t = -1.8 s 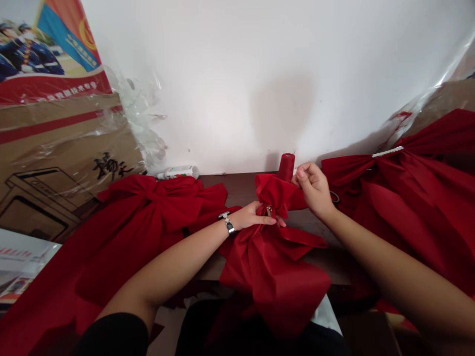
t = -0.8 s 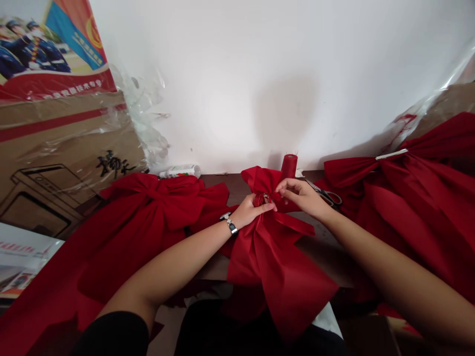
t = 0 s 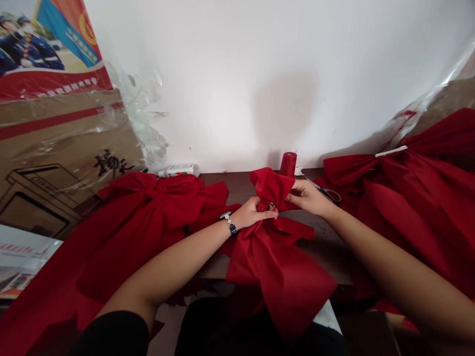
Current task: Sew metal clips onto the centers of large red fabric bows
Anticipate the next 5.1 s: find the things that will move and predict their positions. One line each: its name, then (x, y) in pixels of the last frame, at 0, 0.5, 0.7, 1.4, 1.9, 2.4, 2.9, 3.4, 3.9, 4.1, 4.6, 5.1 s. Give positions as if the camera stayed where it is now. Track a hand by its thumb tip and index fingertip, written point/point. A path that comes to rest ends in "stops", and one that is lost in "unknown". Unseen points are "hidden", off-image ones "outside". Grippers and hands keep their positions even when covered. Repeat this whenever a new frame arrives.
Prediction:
left hand: (279, 215)/(273, 215) (279, 217)/(275, 220) (279, 216)/(275, 219) (280, 217)/(276, 220) (279, 214)/(275, 218) (278, 211)/(272, 210) (275, 205)/(270, 207) (274, 203)/(269, 206) (276, 206)/(269, 204) (276, 207)/(270, 206) (274, 205)/(275, 209) (275, 206)/(275, 208)
right hand: (278, 199)/(275, 198) (278, 202)/(276, 205) (277, 202)/(275, 204) (277, 203)/(276, 205) (277, 200)/(273, 202) (282, 197)/(268, 194) (279, 194)/(276, 193) (279, 195)/(278, 195) (274, 199)/(270, 201) (277, 195)/(274, 199) (285, 180)/(286, 185) (287, 183)/(288, 184)

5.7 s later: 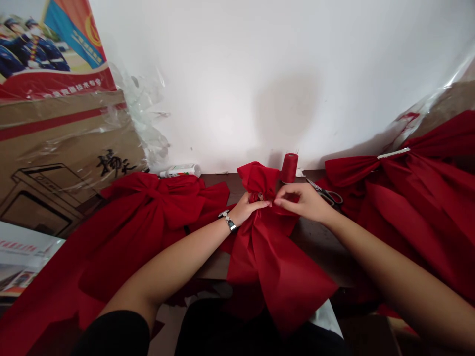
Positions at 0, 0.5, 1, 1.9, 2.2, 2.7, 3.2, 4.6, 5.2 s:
sewing needle with red thread: (272, 202) (271, 201) (270, 202) (273, 203) (274, 203) (289, 179) (274, 195) (274, 201) (272, 203)
right hand: (275, 202)/(278, 203) (268, 207)/(277, 199) (272, 209)/(269, 206) (273, 223)/(263, 209) (279, 206)/(276, 207) (300, 179)/(293, 176) (281, 194)/(276, 195) (275, 205)/(279, 208) (272, 205)/(278, 209)

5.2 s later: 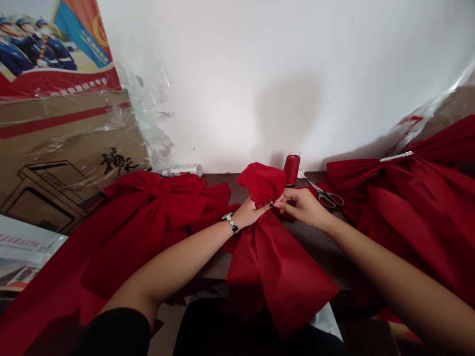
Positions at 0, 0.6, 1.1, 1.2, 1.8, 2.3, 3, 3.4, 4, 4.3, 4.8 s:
large red fabric bow with metal clip: (267, 226) (267, 227) (266, 227) (266, 227) (267, 229) (268, 230) (269, 232) (269, 233) (270, 235) stops
left hand: (273, 205)/(274, 202) (272, 209)/(274, 204) (274, 209)/(274, 205) (275, 209)/(274, 202) (273, 214)/(273, 204) (274, 215)/(275, 206) (275, 220)/(275, 217) (274, 221)/(275, 219) (273, 222)/(277, 225) stops
right hand: (274, 206)/(280, 210) (274, 207)/(276, 211) (271, 206)/(275, 210) (271, 205)/(276, 208) (272, 214)/(277, 204) (270, 213)/(276, 200) (272, 215)/(271, 204) (274, 216)/(271, 206) (276, 211)/(276, 214) (278, 211)/(282, 213) (275, 223)/(274, 220)

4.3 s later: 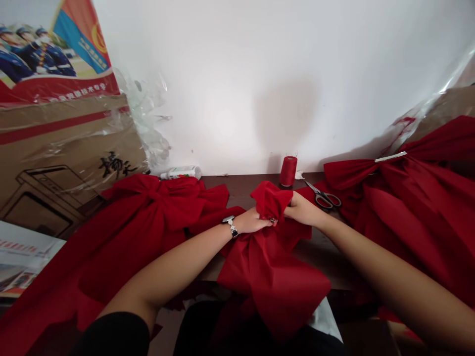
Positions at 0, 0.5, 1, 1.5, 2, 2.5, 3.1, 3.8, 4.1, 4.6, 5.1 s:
large red fabric bow with metal clip: (268, 237) (268, 239) (267, 239) (267, 238) (268, 235) stops
sewing needle with red thread: hidden hidden hidden hidden hidden (298, 174) (281, 190) (279, 189) (278, 192) hidden hidden
left hand: (271, 223)/(274, 226) (270, 224)/(274, 227) (269, 224)/(273, 229) (270, 224)/(273, 228) (278, 220)/(279, 226) (278, 213)/(279, 216) (277, 210)/(276, 214) (277, 211)/(276, 216) (274, 206)/(274, 212) (275, 207)/(273, 212) (278, 213)/(275, 216)
right hand: (275, 212)/(279, 214) (273, 224)/(271, 221) (273, 222)/(271, 222) (273, 223)/(271, 219) (278, 199)/(282, 198) (298, 174)/(301, 176) (283, 192)/(284, 189) (282, 187)/(284, 194) (282, 195)/(282, 196) (277, 208)/(278, 199) (287, 197)/(284, 196)

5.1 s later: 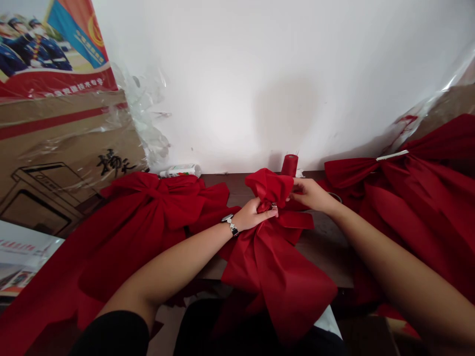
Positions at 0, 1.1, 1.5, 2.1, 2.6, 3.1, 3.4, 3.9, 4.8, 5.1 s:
sewing needle with red thread: hidden (298, 160) (287, 182) hidden hidden hidden hidden hidden hidden hidden
right hand: (288, 196)/(285, 195) (306, 169)/(300, 165) (294, 181)/(289, 183) (282, 200)/(281, 199) (281, 201)/(284, 200) (280, 205)/(283, 205) stops

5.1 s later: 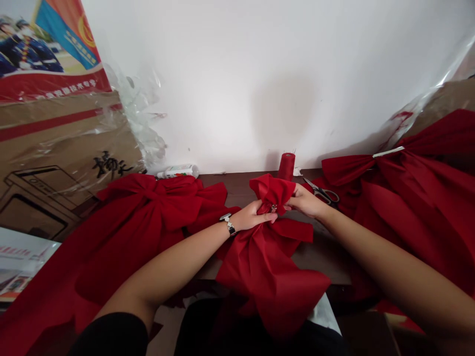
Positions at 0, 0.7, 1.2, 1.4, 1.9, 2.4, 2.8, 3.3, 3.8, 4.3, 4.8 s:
large red fabric bow with metal clip: (269, 232) (269, 233) (267, 229) (267, 228) (266, 228) (261, 222) stops
sewing needle with red thread: hidden hidden hidden hidden hidden (276, 184) (268, 194) (261, 208) (264, 201) stops
left hand: (278, 216)/(273, 221) (278, 216)/(272, 221) (275, 208)/(269, 214) (275, 207)/(269, 212) (274, 206)/(269, 210) (268, 199)/(263, 205) (271, 203)/(265, 206) (265, 195)/(261, 200) (264, 196)/(260, 196) (264, 199)/(262, 197) (265, 201)/(262, 199)
right hand: (277, 204)/(283, 202) (278, 207)/(282, 205) (279, 194)/(274, 197) (280, 194)/(271, 193) (280, 195)/(271, 195) (281, 189)/(276, 186) (273, 199)/(268, 199) (265, 211)/(264, 215) (266, 204)/(265, 202) stops

